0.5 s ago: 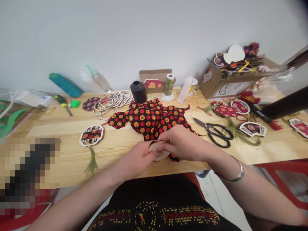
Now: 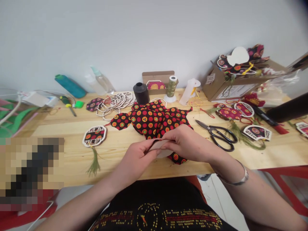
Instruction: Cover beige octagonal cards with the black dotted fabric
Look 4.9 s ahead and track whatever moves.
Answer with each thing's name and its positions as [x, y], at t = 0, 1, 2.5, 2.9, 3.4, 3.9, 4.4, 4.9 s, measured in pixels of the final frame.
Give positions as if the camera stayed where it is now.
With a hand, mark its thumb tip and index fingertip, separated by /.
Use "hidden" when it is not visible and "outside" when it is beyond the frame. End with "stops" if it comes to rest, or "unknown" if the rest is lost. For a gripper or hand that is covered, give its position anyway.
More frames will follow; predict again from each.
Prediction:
beige octagonal card: [161, 149] [159, 152] [149, 146] [146, 142] [143, 139] [153, 145] stops
black scissors: [216, 133] [216, 133] [213, 130] [211, 132] [229, 129] [198, 167] [184, 164] [177, 161]
left hand: [161, 150]/[167, 146] [164, 156]/[166, 145] [156, 148]/[156, 139] [151, 142]/[152, 130] [146, 138]/[148, 127] [157, 144]/[159, 136] [156, 144]/[157, 131] [156, 145]/[157, 128]
right hand: [164, 145]/[165, 152] [163, 149]/[161, 156] [212, 131]/[213, 128] [218, 135]/[217, 130] [224, 135]/[227, 129] [185, 168]/[189, 165] [173, 169]/[179, 164] [167, 170]/[170, 162]

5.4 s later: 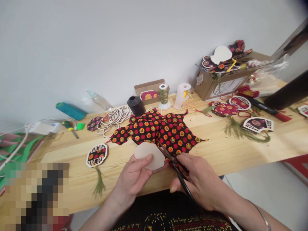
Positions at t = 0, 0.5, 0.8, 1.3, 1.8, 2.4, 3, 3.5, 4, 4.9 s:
beige octagonal card: [150, 156] [151, 157] [151, 157] [153, 158] [157, 163] [158, 165] [158, 164] [157, 164] [160, 166] [164, 167]
black scissors: [177, 169] [174, 168] [175, 168] [193, 164] [189, 165] [189, 167] [188, 167] [190, 166] [197, 169] [194, 170]
small octagonal dotted fabric piece: hidden hidden hidden hidden hidden hidden hidden hidden [162, 156] [168, 157]
left hand: [154, 155]/[155, 143] [156, 156]/[156, 144] [156, 156]/[156, 141] [158, 158]/[158, 150] [164, 164]/[165, 156] [163, 166]/[166, 158] [164, 166]/[167, 159] [165, 167]/[166, 159] [166, 170]/[167, 157] [170, 170]/[172, 158]
right hand: [170, 181]/[174, 173] [170, 177]/[173, 174] [167, 180]/[175, 179] [182, 174]/[191, 167] [188, 177]/[197, 167] [189, 176]/[197, 172] [184, 179]/[197, 175] [188, 180]/[198, 176] [193, 187]/[202, 172] [190, 196]/[201, 172]

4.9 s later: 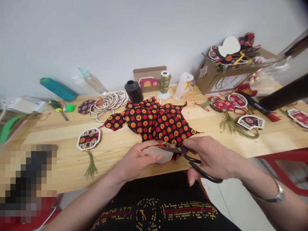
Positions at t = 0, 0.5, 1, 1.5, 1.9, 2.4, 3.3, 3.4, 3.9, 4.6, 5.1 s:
beige octagonal card: [159, 154] [159, 155] [159, 157] [160, 158] [161, 159] [161, 158] [148, 138] [151, 140] [147, 148] [130, 146] [131, 141]
large black dotted fabric: [157, 121] [157, 121] [157, 121] [157, 121] [157, 121] [157, 121] [157, 121] [157, 121] [157, 121] [154, 121] outside
black scissors: [189, 157] [191, 159] [191, 158] [192, 161] [190, 161] [189, 158] [217, 125] stops
small octagonal dotted fabric piece: [164, 145] [166, 149] [165, 150] hidden hidden hidden hidden hidden hidden [126, 137] [131, 131]
left hand: [165, 157]/[167, 146] [165, 159]/[168, 148] [164, 161]/[168, 153] [166, 163]/[171, 153] [166, 163]/[172, 154] [166, 163]/[170, 153] [153, 137]/[152, 128] [156, 140]/[156, 131] [153, 148]/[154, 139] [137, 143]/[137, 136] [137, 138]/[138, 131]
right hand: [182, 180]/[194, 160] [188, 166]/[199, 166] [187, 164]/[195, 169] [187, 171]/[198, 167] [183, 172]/[196, 167] [184, 162]/[195, 166] [198, 125]/[197, 123] [179, 133]/[177, 126] [174, 131]/[177, 141] [165, 123]/[153, 122] outside

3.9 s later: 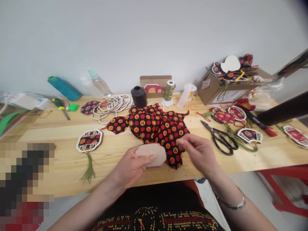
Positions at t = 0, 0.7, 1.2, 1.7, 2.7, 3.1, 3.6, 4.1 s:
beige octagonal card: [151, 155] [134, 152] [136, 147] [133, 146] [149, 136] [157, 131] [161, 133] [161, 135]
large black dotted fabric: [160, 127] [157, 128] [245, 13] [227, 57] [222, 59] stops
small octagonal dotted fabric piece: hidden [133, 142] [138, 138] [136, 136] [148, 124] [153, 123] [154, 135] [153, 139]
left hand: [157, 155]/[158, 146] [141, 149]/[141, 142] [142, 144]/[143, 137] [139, 143]/[137, 137] [155, 133]/[154, 125] [161, 129]/[161, 122] [158, 132]/[159, 130] [155, 130]/[159, 128]
right hand: [179, 139]/[181, 149] [168, 130]/[156, 128] [275, 7]/outside [236, 66]/[233, 57] [162, 124]/[160, 125] [161, 125]/[165, 128] [164, 127]/[166, 125] [162, 146]/[155, 121]

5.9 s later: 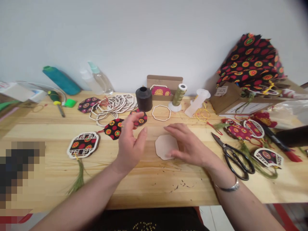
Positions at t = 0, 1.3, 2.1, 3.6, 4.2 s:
beige octagonal card: [167, 147] [170, 153] stops
translucent white glue bottle: [196, 103] [198, 101] [171, 136] [189, 138] [188, 139]
right hand: [169, 151]/[165, 130] [190, 107]/[195, 103] [178, 139]/[175, 125] [179, 144]/[183, 137] [178, 142]/[182, 136]

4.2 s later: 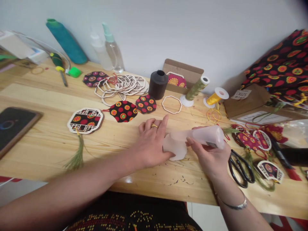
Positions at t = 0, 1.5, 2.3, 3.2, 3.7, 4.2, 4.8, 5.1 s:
translucent white glue bottle: [205, 136] [198, 138] [201, 134] [207, 133] [213, 132] [207, 133] [213, 136] [219, 140]
left hand: [173, 153]/[168, 116] [176, 161]/[169, 159] [176, 159]/[170, 157] [175, 156]/[170, 156] [175, 156]/[169, 155] [174, 158]/[171, 153] [172, 157]/[170, 151] [171, 157]/[169, 151]
right hand: [188, 138]/[194, 132] [182, 141]/[186, 135] [186, 136]/[191, 133] [191, 135]/[196, 135] [197, 132]/[202, 132] [192, 135]/[197, 135] [196, 138]/[201, 139] [202, 141]/[207, 140]

